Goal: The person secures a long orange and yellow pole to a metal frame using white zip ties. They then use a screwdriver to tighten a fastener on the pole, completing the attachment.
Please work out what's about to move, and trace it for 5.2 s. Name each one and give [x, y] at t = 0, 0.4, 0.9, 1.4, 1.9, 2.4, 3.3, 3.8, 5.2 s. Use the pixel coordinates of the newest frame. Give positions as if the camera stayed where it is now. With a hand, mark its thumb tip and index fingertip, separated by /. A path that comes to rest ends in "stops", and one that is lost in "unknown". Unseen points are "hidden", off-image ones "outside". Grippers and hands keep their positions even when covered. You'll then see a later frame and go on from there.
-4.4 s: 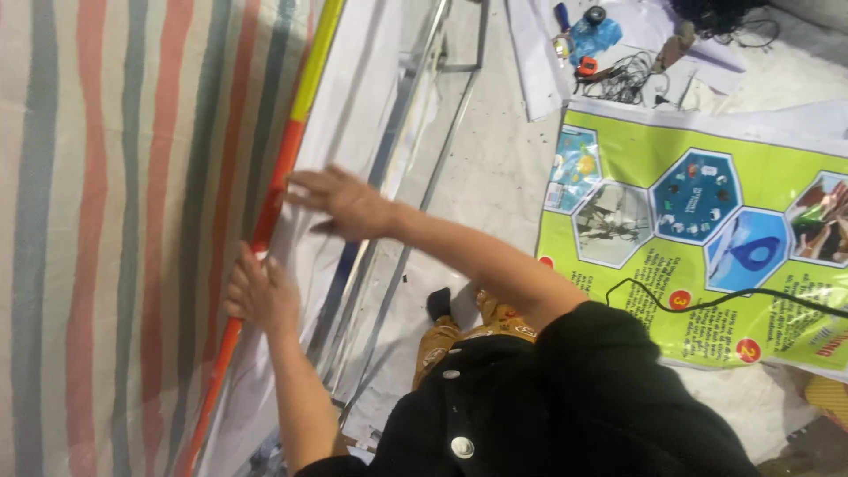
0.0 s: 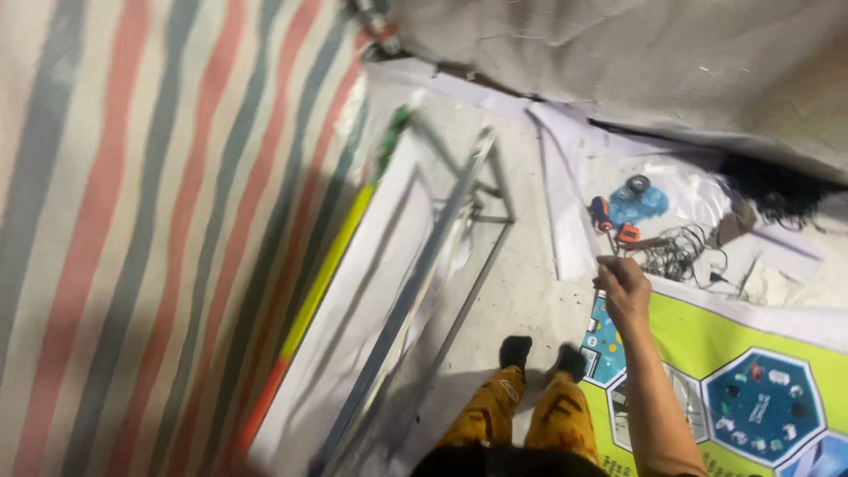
blue-handled screwdriver: [606, 227] [528, 324] outside outside outside outside [214, 456] [233, 443] [301, 391]
orange and yellow banner: [311, 305] [287, 377] [272, 404] [276, 409] [242, 474] [256, 447] [256, 447] [256, 447] outside
right hand: [601, 268]/[601, 260] [550, 382]/[546, 374] outside outside outside unknown

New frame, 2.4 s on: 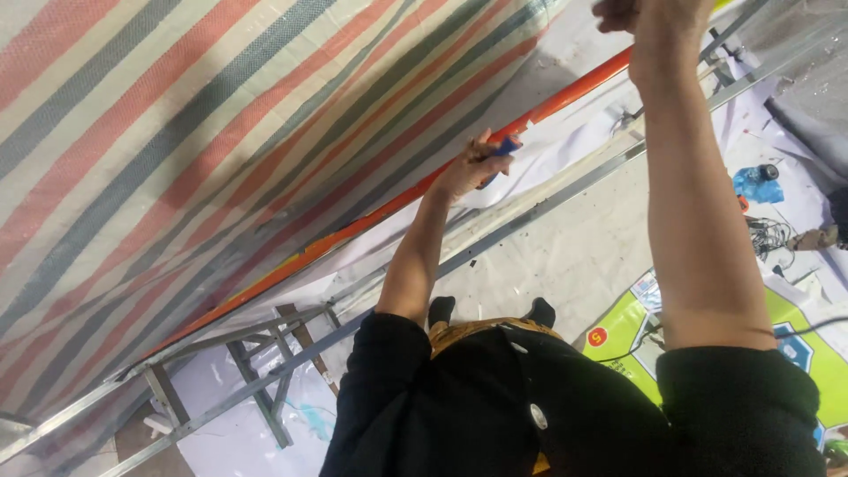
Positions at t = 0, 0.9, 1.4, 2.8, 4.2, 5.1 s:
blue-handled screwdriver: [504, 151] [529, 102] [518, 113] [523, 133] [355, 272] [255, 285]
orange and yellow banner: [510, 133] [510, 133] [510, 133] [409, 202] [400, 198] [338, 236]
left hand: [507, 163]/[509, 164] [513, 150]/[510, 138] [491, 139]/[470, 111] [165, 346]/[181, 336] [172, 348]/[177, 332] [153, 338]/[162, 335]

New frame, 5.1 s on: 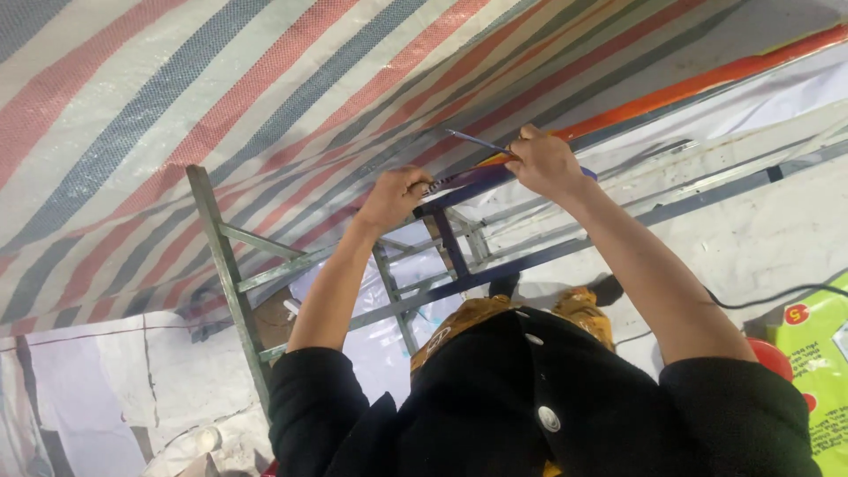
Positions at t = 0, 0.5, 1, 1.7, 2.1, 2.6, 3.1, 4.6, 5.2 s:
blue-handled screwdriver: [517, 155] [515, 158] [516, 157] [519, 160] [522, 156] [522, 158] [521, 157] [525, 154] [495, 159]
left hand: [424, 187]/[434, 184] [425, 200]/[432, 191] [422, 204]/[427, 203] [421, 206]/[423, 202] [435, 201]/[442, 194] [444, 199]/[444, 194] [439, 196]/[444, 190] [433, 220]/[441, 202] [445, 229]/[447, 199]
right hand: [508, 166]/[520, 160] [505, 165]/[521, 170] [510, 167]/[524, 169] [511, 172]/[519, 172] [512, 177]/[526, 177] [514, 176]/[520, 177] [512, 178]/[517, 176] [516, 168]/[529, 178] [473, 180]/[476, 178]

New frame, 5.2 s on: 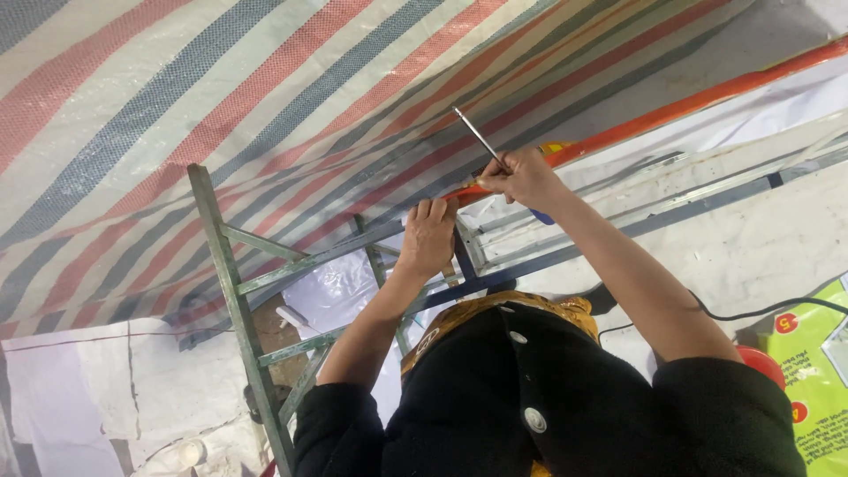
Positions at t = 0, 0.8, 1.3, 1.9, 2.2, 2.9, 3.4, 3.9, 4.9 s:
blue-handled screwdriver: [502, 163] [477, 170] [467, 178] [459, 182] stops
orange and yellow banner: [629, 130] [615, 137] stops
left hand: [449, 233]/[452, 203] [456, 219]/[455, 211] [450, 215]/[450, 211] [449, 212]/[447, 207] [449, 213]/[446, 205] [450, 210]/[448, 202] stops
right hand: [480, 183]/[484, 181] [456, 189]/[457, 185] [452, 195]/[452, 196] [454, 199]/[456, 199] [456, 203]/[453, 203] [451, 206]/[451, 200] [460, 198]/[460, 199] stops

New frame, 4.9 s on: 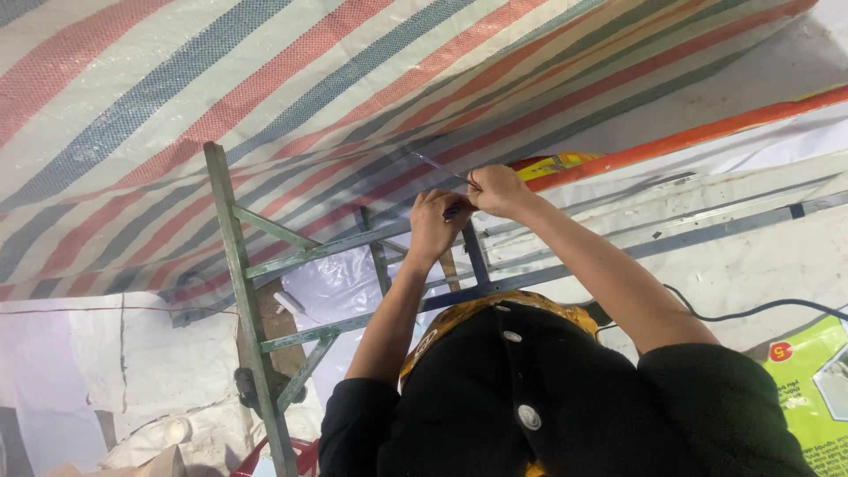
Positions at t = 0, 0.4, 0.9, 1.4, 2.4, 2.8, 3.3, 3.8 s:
blue-handled screwdriver: [470, 183] [475, 181] [500, 166] [501, 162] [490, 173] [485, 177] [477, 182] [483, 176]
left hand: [473, 208]/[471, 202] [475, 207]/[469, 201] [460, 211]/[465, 207] [458, 199]/[460, 202] [467, 205]/[461, 211] [469, 211]/[470, 204] [470, 210]/[470, 201] [477, 205]/[475, 196]
right hand: [472, 193]/[479, 198] [472, 192]/[483, 197] [477, 179]/[483, 181] [477, 174]/[483, 176] [473, 187]/[478, 190] [473, 193]/[479, 197] stops

